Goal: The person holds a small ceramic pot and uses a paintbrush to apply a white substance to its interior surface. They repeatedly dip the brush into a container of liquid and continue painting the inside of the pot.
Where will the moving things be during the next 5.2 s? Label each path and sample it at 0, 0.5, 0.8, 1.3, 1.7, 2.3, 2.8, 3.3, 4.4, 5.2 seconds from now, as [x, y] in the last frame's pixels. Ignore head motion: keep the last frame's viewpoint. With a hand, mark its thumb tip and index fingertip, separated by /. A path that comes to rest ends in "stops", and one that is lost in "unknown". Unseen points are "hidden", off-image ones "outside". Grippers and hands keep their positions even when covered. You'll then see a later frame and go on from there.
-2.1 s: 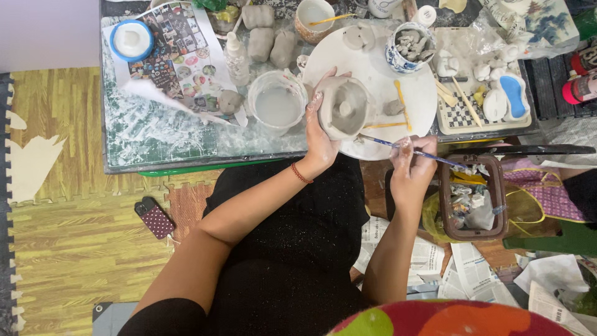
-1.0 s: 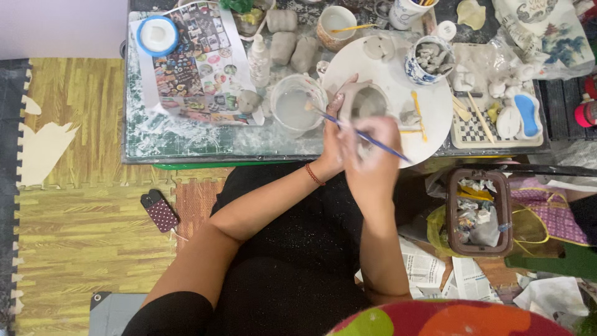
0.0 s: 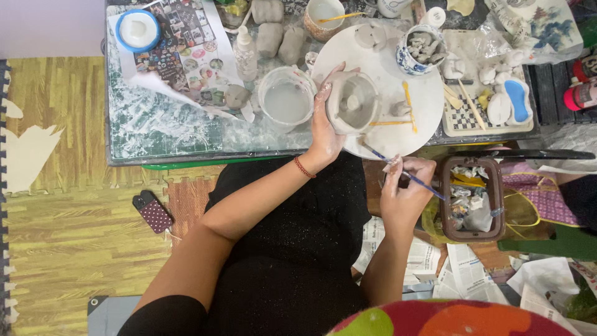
blue-handled paintbrush: [401, 170] [407, 166] [413, 163] [416, 166] [406, 169] [409, 169] [406, 171] [402, 171] stops
right hand: [398, 158]/[405, 167] [404, 157]/[412, 167] [416, 155]/[423, 164] [413, 156]/[421, 164] [400, 158]/[410, 166] [408, 161]/[415, 170] [405, 161]/[412, 171] [399, 160]/[407, 170] [399, 157]/[406, 167] [395, 161]/[406, 168]

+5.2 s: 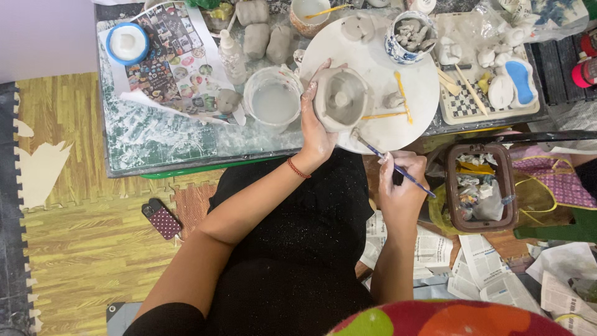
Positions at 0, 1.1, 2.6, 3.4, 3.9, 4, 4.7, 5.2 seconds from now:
small gray clay pot: [340, 99] [342, 98] [343, 100] [343, 101] [374, 133] [385, 148] [399, 176] [394, 171]
blue-handled paintbrush: [395, 166] [397, 166] [404, 126] [408, 132] [503, 208] [505, 239] [445, 245] [443, 243]
left hand: [313, 85]/[331, 62] [314, 84]/[332, 61] [316, 84]/[333, 62] [316, 84]/[333, 63] [337, 115]/[382, 90] [341, 121]/[405, 95] [359, 149]/[426, 120] [357, 145]/[411, 115]
right hand: [389, 157]/[401, 164] [386, 158]/[396, 163] [408, 115]/[413, 127] [421, 117]/[423, 133] [519, 214]/[507, 217] [526, 244]/[511, 243] [452, 267]/[454, 241] [471, 259]/[476, 243]

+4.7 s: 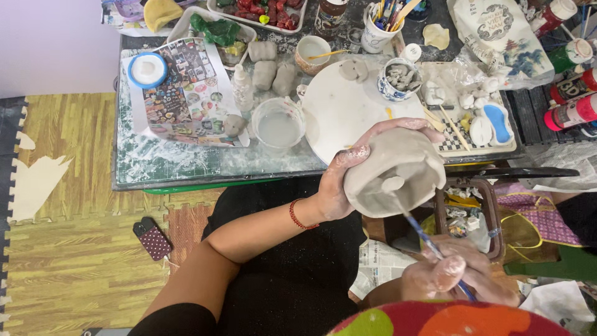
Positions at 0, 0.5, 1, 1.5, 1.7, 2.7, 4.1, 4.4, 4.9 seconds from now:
small gray clay pot: [395, 173] [390, 169] [384, 167] [385, 171] [385, 170] [387, 177] [384, 179] [382, 180] [386, 187]
blue-handled paintbrush: [435, 250] [433, 247] [452, 241] [438, 242] [429, 240] [486, 228] [472, 257] [473, 246] [481, 241]
left hand: [363, 148]/[416, 129] [362, 145]/[404, 125] [357, 138]/[397, 115] [358, 138]/[404, 123] [357, 137]/[402, 122] [361, 142]/[411, 130] [357, 143]/[406, 130] [354, 142]/[406, 132] [363, 145]/[415, 145]
right hand: [442, 269]/[443, 247] [458, 260]/[462, 247] [472, 247]/[484, 245] [451, 246]/[469, 251] [446, 250]/[460, 252] [502, 213]/[499, 221] [490, 245]/[510, 250] [476, 232]/[502, 239] [485, 234]/[507, 234]

